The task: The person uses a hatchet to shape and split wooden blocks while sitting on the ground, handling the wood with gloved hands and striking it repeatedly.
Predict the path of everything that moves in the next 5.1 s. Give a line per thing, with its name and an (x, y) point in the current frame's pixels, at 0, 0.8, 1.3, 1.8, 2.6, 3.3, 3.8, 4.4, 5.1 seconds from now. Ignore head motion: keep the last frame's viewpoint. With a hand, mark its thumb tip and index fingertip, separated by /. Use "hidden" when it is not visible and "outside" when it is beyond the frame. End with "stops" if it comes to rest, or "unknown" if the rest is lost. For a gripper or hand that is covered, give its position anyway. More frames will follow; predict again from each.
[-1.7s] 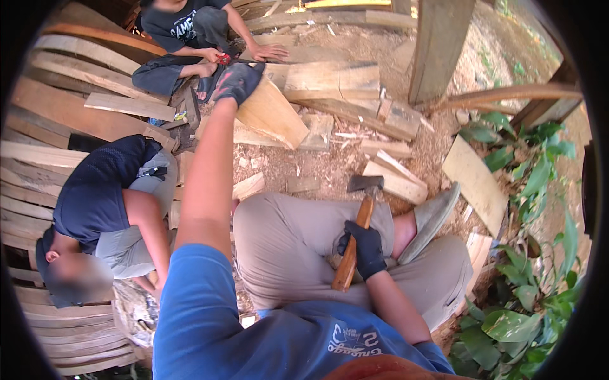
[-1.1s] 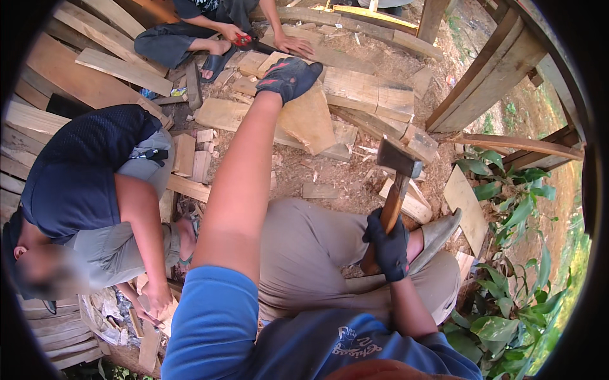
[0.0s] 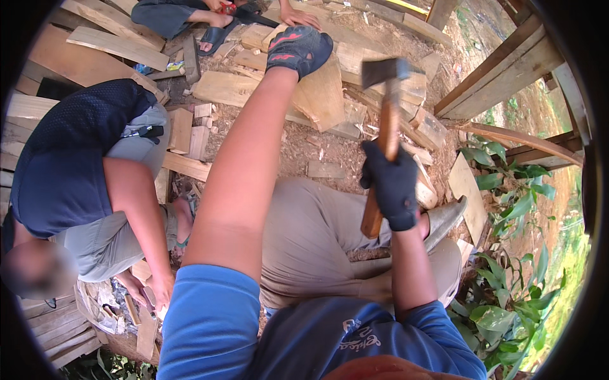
hatchet with wooden handle: (388, 133) (433, 119) (364, 162) (458, 124) (387, 130) (387, 127) (457, 128) (445, 121) (463, 132)
left hand: (327, 37)/(313, 39) (292, 31)/(283, 36) (308, 28)/(300, 30) (318, 37)/(308, 36) (317, 33)/(303, 37) (311, 32)/(296, 35) (305, 27)/(293, 36) stops
right hand: (368, 145)/(370, 153) (403, 128)/(400, 136) (350, 161)/(352, 170) (409, 116)/(403, 122) (361, 139)/(361, 155) (361, 133)/(361, 149) (425, 120)/(418, 130) (411, 123)/(408, 131) (437, 125)/(431, 128)

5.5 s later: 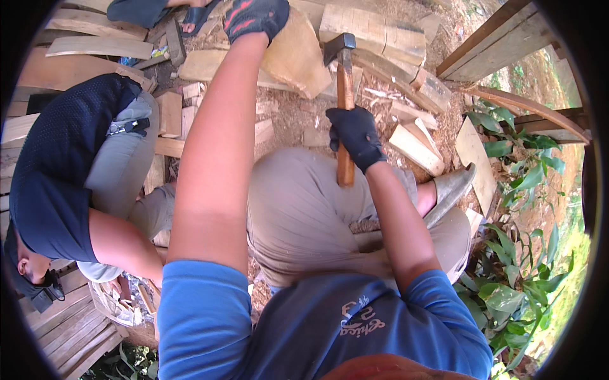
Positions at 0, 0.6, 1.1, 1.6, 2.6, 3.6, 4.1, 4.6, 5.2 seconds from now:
hatchet with wooden handle: (345, 103) (400, 81) (371, 158) (385, 149) (394, 110) (450, 95) (437, 96) (353, 122) (377, 110)
tapered pale wooden block: (293, 55) (291, 56) (288, 54) (285, 54) (296, 53) (313, 54) (311, 55) (296, 52) (303, 52)
left hand: outside/(262, 6) outside/(258, 4) (269, 2)/(259, 3) (259, 3)/(249, 5) outside/(273, 1) outside outside outside outside
right hand: (330, 110)/(333, 121) (363, 98)/(363, 111) (360, 160)/(360, 162) (367, 173)/(367, 184) (371, 137)/(374, 147) (410, 95)/(400, 105) (404, 110)/(401, 118) (334, 135)/(335, 141) (346, 129)/(344, 138)

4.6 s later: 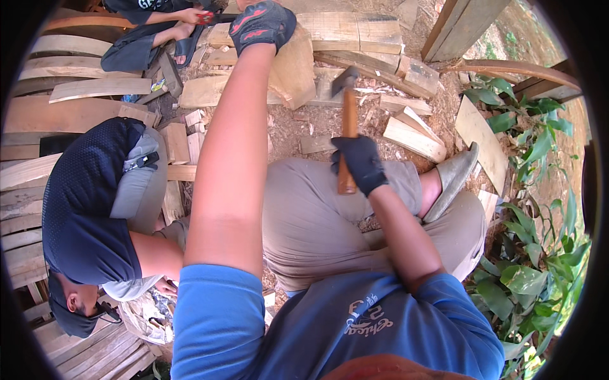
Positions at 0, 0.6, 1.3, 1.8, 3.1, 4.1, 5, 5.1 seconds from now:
hatchet with wooden handle: (349, 123) (367, 109) (444, 97) (410, 81) (396, 182) stops
tapered pale wooden block: (290, 65) (296, 64) (294, 63) (278, 66) (278, 66) (250, 59) (281, 68) (280, 66)
left hand: (270, 13)/(267, 11) (287, 9)/(274, 8) (288, 7)/(277, 7) (270, 13)/(255, 18) (285, 13)/(266, 18) (245, 14)/(233, 15) (283, 13)/(263, 20) (282, 11)/(262, 19)
right hand: (333, 139)/(335, 145) (339, 131)/(340, 140) (385, 100)/(377, 107) (382, 101)/(382, 114) (422, 214)/(433, 207) (474, 227)/(481, 216) (466, 210)/(475, 205) (427, 199)/(441, 184)

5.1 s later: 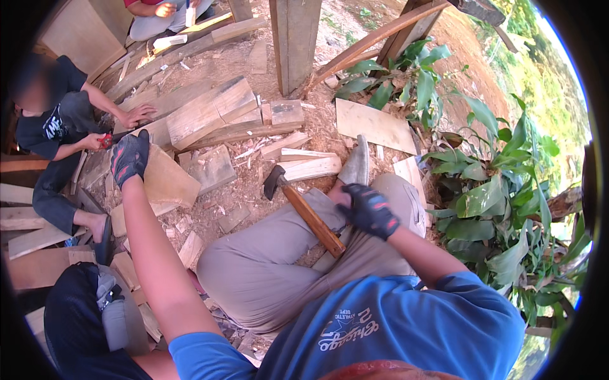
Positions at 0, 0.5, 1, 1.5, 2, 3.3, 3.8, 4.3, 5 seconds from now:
hatchet with wooden handle: (304, 211) (303, 205) (298, 206) (299, 202) (229, 152) (285, 199) (280, 189) (210, 188) (206, 194)
tapered pale wooden block: (166, 177) (166, 178) (165, 177) (167, 173) (167, 175) (162, 194) (160, 183) (157, 185) (157, 189)
left hand: (144, 129)/(134, 142) (142, 130)/(133, 142) (143, 129)/(134, 141) (145, 125)/(136, 135) (144, 135)/(134, 140) (144, 151)/(133, 172) (128, 139)/(122, 158) (119, 160)/(115, 165) (114, 167)/(112, 172)
right hand: (339, 208)/(344, 187) (306, 227)/(315, 209) (290, 223)/(292, 226) (299, 219)/(303, 218) (222, 185)/(236, 175) (286, 214)/(293, 215) (282, 208)/(285, 205) (208, 204)/(221, 200) (206, 205)/(218, 199)

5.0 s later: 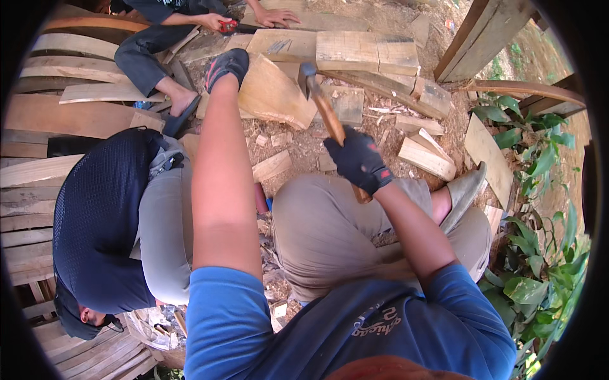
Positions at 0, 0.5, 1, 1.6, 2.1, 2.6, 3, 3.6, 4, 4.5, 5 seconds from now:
hatchet with wooden handle: (333, 125) (338, 134) (346, 99) (336, 117) (339, 107) (350, 90) (350, 73) (362, 80) (351, 84) (353, 100) (347, 109)
left hand: (236, 51)/(229, 55) (234, 52)/(229, 58) (235, 54)/(228, 58) (240, 51)/(233, 54) (241, 52)/(233, 56) (237, 52)/(230, 57) (236, 53)/(228, 58) (239, 53)/(231, 56) (238, 54)/(230, 57) (229, 55)/(222, 60) (223, 59)/(216, 64)
right hand: (328, 136)/(340, 137) (338, 143)/(348, 145) (333, 120)/(346, 122) (325, 132)/(338, 130) (330, 126)/(346, 126) (332, 117)/(345, 120) (331, 103)/(346, 107) (343, 103)/(355, 108) (335, 105)/(347, 114) (344, 120)/(355, 129) (338, 127)/(346, 134)

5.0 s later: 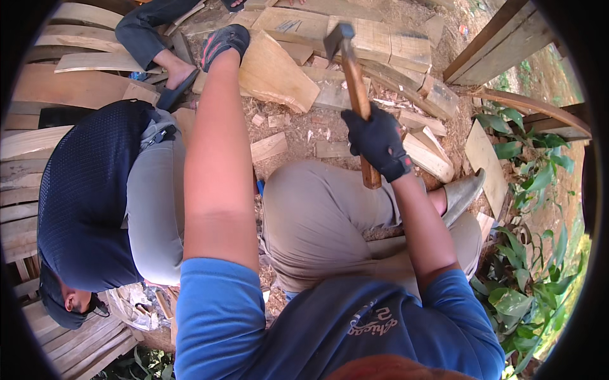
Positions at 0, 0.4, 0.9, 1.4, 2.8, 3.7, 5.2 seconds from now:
hatchet with wooden handle: (358, 97) (342, 110) (342, 108) (346, 109) (339, 120) (348, 89) (362, 79)
left hand: (233, 29)/(225, 34) (238, 22)/(227, 29) (241, 23)/(229, 28) (244, 23)/(234, 30) (245, 22)/(232, 29) (246, 20)/(234, 29) (228, 34)/(217, 39)
right hand: (346, 113)/(353, 123) (334, 122)/(340, 133) (333, 119)/(340, 130) (338, 119)/(346, 128) (338, 127)/(347, 133) (337, 108)/(345, 113) (344, 96)/(352, 109)

